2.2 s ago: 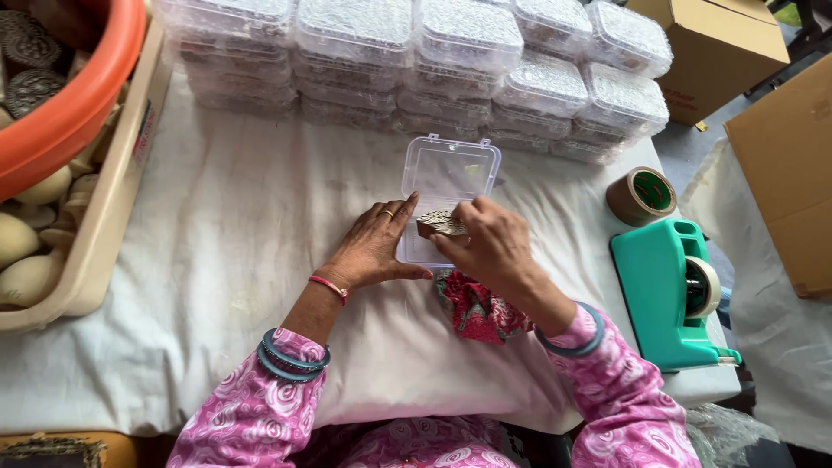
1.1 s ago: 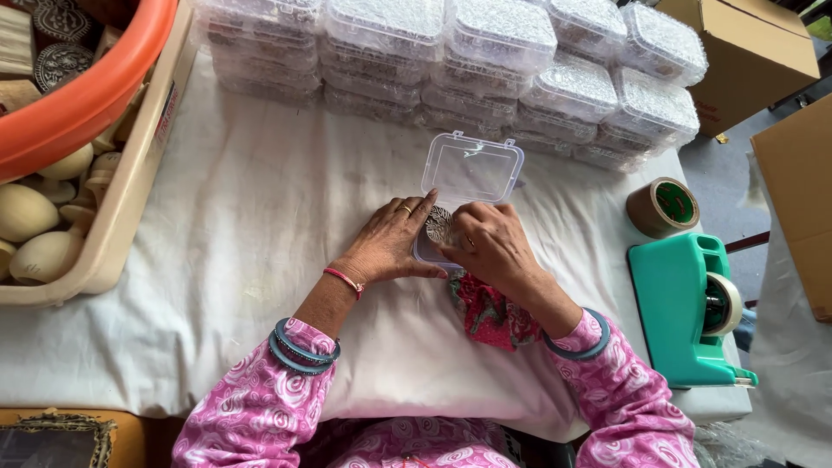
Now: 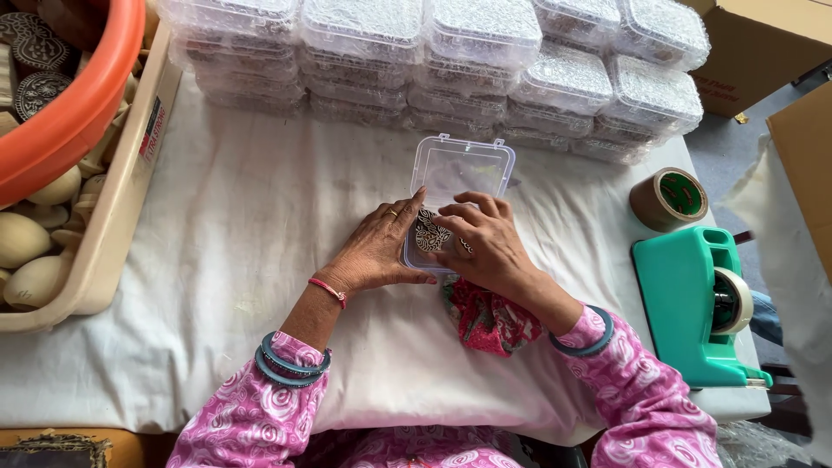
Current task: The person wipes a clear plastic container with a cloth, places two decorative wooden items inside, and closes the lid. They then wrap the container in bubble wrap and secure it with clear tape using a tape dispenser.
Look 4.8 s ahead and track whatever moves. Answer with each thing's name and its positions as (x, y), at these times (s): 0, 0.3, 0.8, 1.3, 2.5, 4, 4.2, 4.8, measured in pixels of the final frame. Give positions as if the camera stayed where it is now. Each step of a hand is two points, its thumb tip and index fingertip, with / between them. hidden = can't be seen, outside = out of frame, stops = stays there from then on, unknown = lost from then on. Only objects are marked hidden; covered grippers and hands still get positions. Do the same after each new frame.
oval carved wooden block: (477, 235) (477, 235) (477, 235) (480, 232) (478, 230) (473, 217) stops
red and green knitted cloth: (494, 316) (494, 316) (494, 316) (494, 316) (494, 316) (552, 287) (599, 236) (593, 235)
left hand: (434, 289)/(421, 187) (434, 288)/(418, 184) (435, 282)/(414, 182) (435, 277)/(424, 194) (442, 274)/(438, 213) (429, 278)/(420, 179) (429, 277)/(419, 176) (430, 276)/(419, 191)
right hand: (432, 257)/(436, 219) (433, 256)/(439, 224) (506, 214)/(515, 198) (486, 253)/(494, 224) (482, 250)/(492, 221) (571, 290)/(564, 269) (611, 244)/(615, 220) (556, 174)/(527, 171)

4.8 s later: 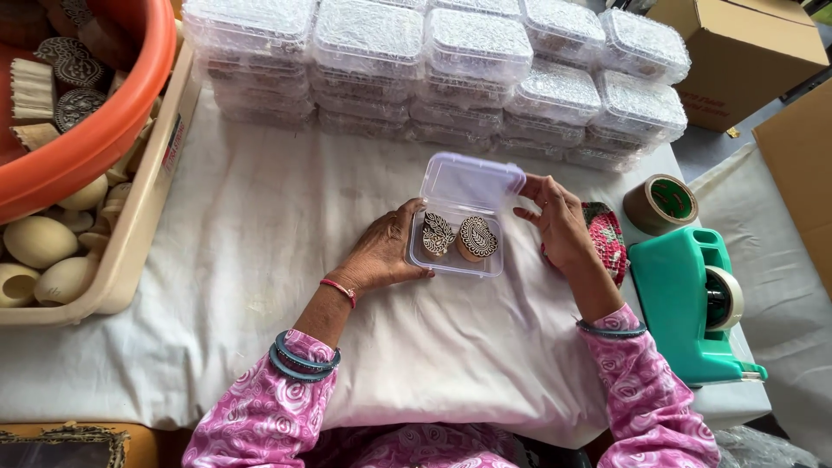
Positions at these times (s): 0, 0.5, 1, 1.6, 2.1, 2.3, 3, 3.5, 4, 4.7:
clear plastic container with hinged lid: (462, 224) (460, 240) (456, 239) (445, 217) stops
left hand: (431, 279)/(420, 199) (431, 275)/(428, 201) (436, 274)/(429, 206) (429, 260)/(416, 190) (428, 252)/(416, 190) (430, 252)/(415, 190) (429, 253)/(415, 190) (425, 252)/(412, 189) (428, 256)/(408, 171) (425, 256)/(404, 174)
right hand: (549, 180)/(522, 178) (516, 227)/(499, 235) (486, 242)/(496, 219) (479, 242)/(484, 208) (481, 242)/(484, 207) (481, 241)/(484, 206) (482, 240)/(485, 205) (482, 240)/(486, 204) (483, 241)/(490, 210) (486, 238)/(497, 205)

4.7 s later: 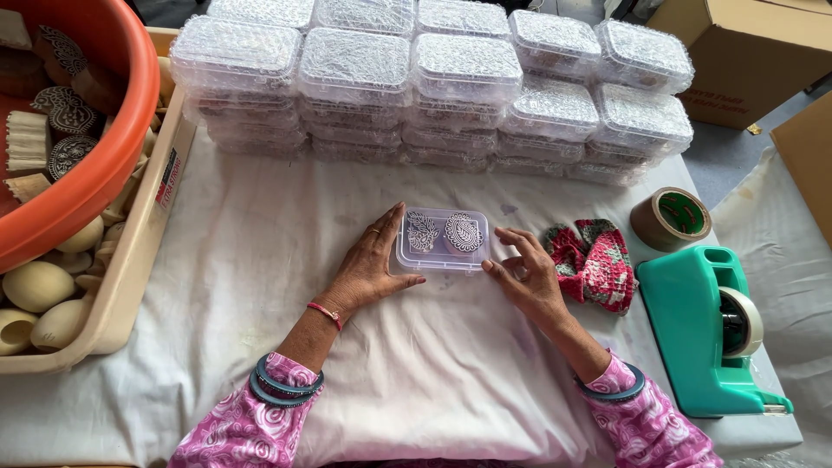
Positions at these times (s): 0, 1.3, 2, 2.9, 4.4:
clear plastic container with hinged lid: (443, 239) (435, 242) (435, 241) (411, 269) (469, 249)
left hand: (424, 284)/(400, 202) (425, 267)/(408, 215) (388, 221)/(364, 212) (401, 303)/(390, 256) (554, 384)/(565, 290)
right hand: (485, 264)/(495, 229) (475, 269)/(485, 221) (475, 266)/(475, 232) (827, 345)/outside (758, 334)/(740, 314)

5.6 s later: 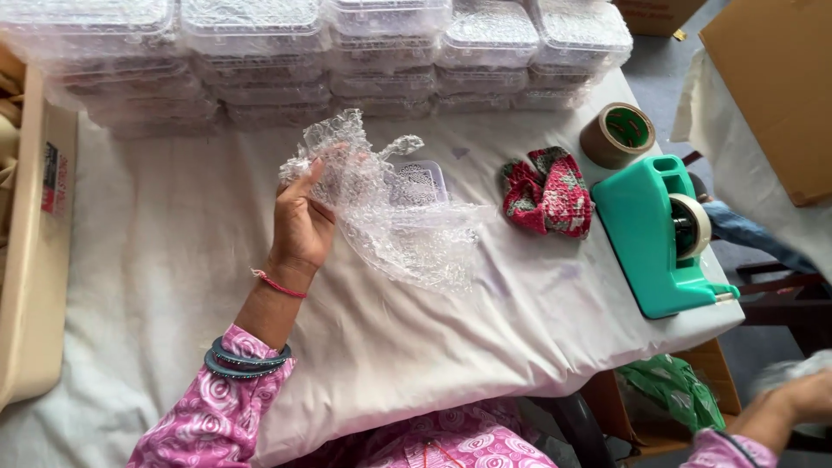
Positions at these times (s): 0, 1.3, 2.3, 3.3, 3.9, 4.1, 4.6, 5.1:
bubble wrap sheet: (383, 205) (382, 174) (428, 144) (375, 160) (387, 178) (386, 178) (383, 185) (382, 187)
left hand: (314, 160)/(342, 146) (322, 171)/(336, 158) (363, 196)/(326, 125) (260, 135)/(282, 146) (284, 147)/(286, 140) (304, 159)/(271, 143) (317, 179)/(288, 143) (447, 218)/(449, 199)
right hand: (820, 373)/outside (381, 279)/(398, 195) (516, 76)/(505, 100) (485, 134)/(481, 121) (468, 119)/(466, 135) (466, 132)/(461, 143) (469, 176)/(467, 151) (464, 177)/(462, 158)

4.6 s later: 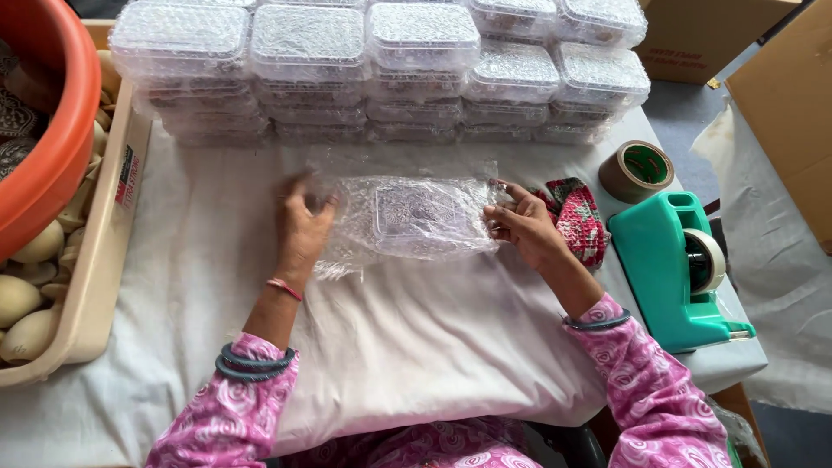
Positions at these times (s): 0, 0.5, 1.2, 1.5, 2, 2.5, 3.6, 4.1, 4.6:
left hand: (349, 202)/(326, 168) (465, 244)/(467, 227) (456, 277)/(464, 272) (467, 225)/(465, 204) (450, 214)/(440, 174) (463, 207)/(461, 200) (464, 222)/(480, 182) (472, 229)/(463, 227) (472, 231)/(464, 228)
right hand: (489, 207)/(490, 183) (485, 207)/(484, 190) (498, 190)/(497, 192) (499, 188)/(484, 191) (484, 234)/(483, 241) (481, 231)/(481, 234) (507, 214)/(507, 225) (508, 210)/(498, 206) (513, 223)/(517, 234)

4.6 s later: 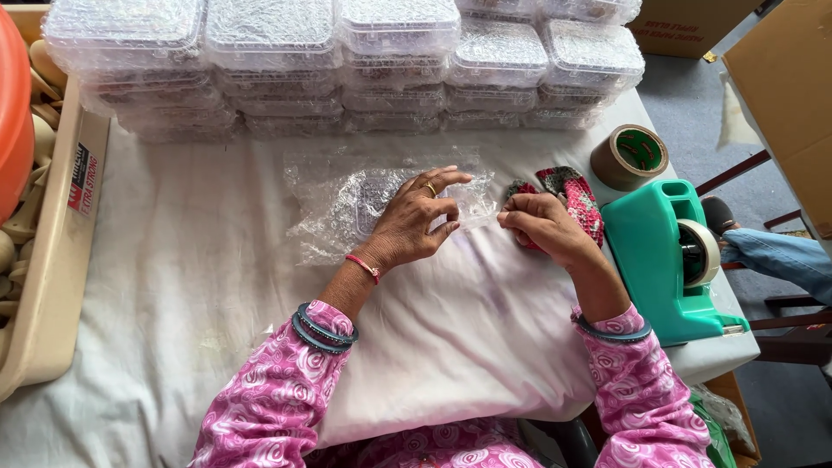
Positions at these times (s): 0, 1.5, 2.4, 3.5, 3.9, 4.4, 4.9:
bubble wrap sheet: (389, 207) (383, 227) (370, 220) (382, 211) (387, 214) (383, 223) (388, 231)
left hand: (458, 226)/(449, 223) (279, 184)/(267, 185) (277, 276)/(259, 219) (267, 154)/(250, 147) (399, 257)/(374, 187) (387, 232)/(376, 189) (384, 228)/(384, 198)
right hand: (501, 216)/(505, 228) (461, 226)/(455, 218) (368, 202)/(368, 161) (362, 215)/(362, 167) (387, 206)/(389, 155) (431, 283)/(424, 267) (446, 309)/(449, 302)

